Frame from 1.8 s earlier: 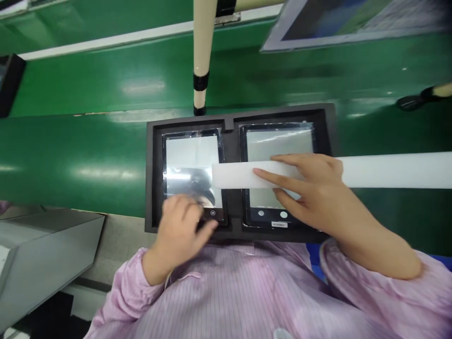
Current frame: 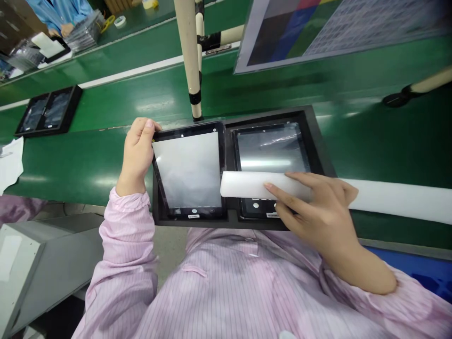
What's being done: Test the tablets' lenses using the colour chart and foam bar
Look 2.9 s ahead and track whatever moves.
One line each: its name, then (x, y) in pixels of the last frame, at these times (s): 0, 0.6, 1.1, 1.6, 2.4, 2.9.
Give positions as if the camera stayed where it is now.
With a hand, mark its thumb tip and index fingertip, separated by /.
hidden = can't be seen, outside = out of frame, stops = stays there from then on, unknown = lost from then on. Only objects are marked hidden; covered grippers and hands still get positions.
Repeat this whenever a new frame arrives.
white foam bar: (340, 193) (329, 184) (328, 191) (334, 199) (329, 194) (334, 195)
left hand: (150, 119)/(160, 132) (158, 121)/(163, 133) (151, 122)/(160, 135) (142, 124)/(157, 137) (151, 131)/(162, 134) (155, 133)/(164, 131)
right hand: (279, 193)/(267, 188) (276, 185)/(262, 179) (278, 189)/(264, 182) (279, 193)/(267, 188) (276, 192)/(264, 186) (275, 191)/(261, 184)

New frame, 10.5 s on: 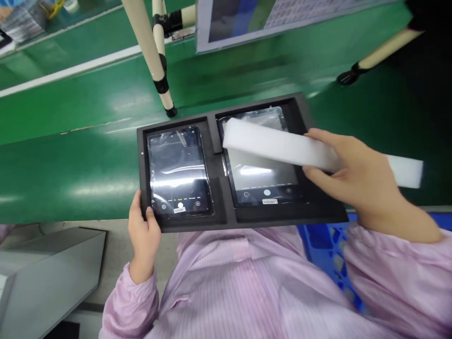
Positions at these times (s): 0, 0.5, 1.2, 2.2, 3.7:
white foam bar: (328, 156) (297, 153) (299, 154) (436, 186) (364, 136)
left hand: (147, 208)/(138, 190) (181, 222)/(181, 207) (177, 228)/(179, 206) (269, 209)/(271, 193) (194, 217)/(196, 204)
right hand: (302, 162)/(302, 134) (279, 162)/(267, 153) (277, 157)/(268, 153) (386, 176)/(373, 160) (310, 168)/(330, 139)

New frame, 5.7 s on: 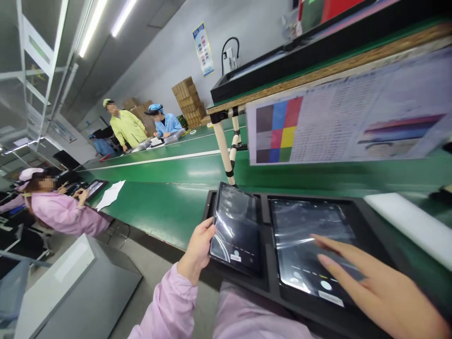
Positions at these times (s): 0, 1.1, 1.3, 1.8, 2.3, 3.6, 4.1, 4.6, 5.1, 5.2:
black tablet: (237, 227) (305, 201) (307, 202) (306, 200) (297, 221) (233, 230) stops
black tablet: (318, 248) (318, 248) (318, 248) (318, 248) (318, 248) (318, 248) (326, 243) (339, 237) (301, 205) (301, 203)
left hand: (219, 226)/(219, 219) (300, 263)/(238, 206) (302, 261)/(238, 206) (307, 264)/(237, 206) (241, 222)/(234, 205) (201, 228)/(196, 217) (208, 231)/(205, 219) (253, 249)/(243, 214) (298, 267)/(236, 209) (299, 265)/(236, 208)
right hand: (313, 255)/(306, 240) (394, 239)/(330, 222) (394, 238)/(331, 221) (395, 239)/(331, 224) (402, 246)/(381, 185) (352, 270)/(382, 282) unknown

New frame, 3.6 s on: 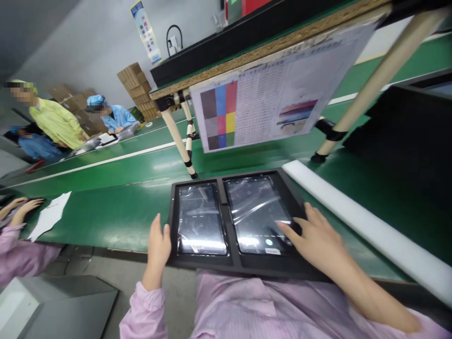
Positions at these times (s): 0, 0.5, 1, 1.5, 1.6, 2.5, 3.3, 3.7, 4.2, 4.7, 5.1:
black tablet: (258, 215) (265, 210) (277, 203) (249, 183) (248, 181) (245, 179) (258, 203) (281, 220) (275, 219) stops
left hand: (170, 224)/(164, 214) (178, 225)/(173, 213) (216, 236)/(205, 202) (253, 238)/(198, 199) (253, 236)/(198, 198) (259, 235)/(197, 199) (211, 214)/(205, 196) (241, 216)/(238, 204) (207, 225)/(211, 217) (202, 220)/(201, 211) (209, 225)/(211, 216)

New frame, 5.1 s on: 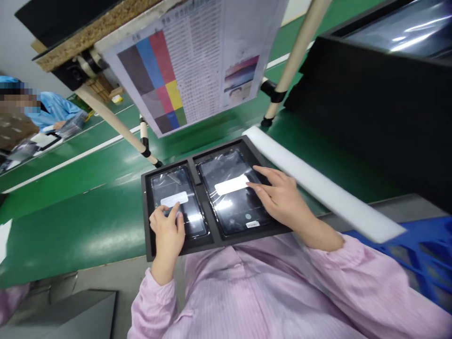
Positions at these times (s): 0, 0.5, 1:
left hand: (178, 214)/(179, 204) (175, 209)/(175, 196) (165, 181)/(166, 171)
right hand: (258, 186)/(247, 185) (264, 185)/(253, 180) (238, 173)/(241, 162)

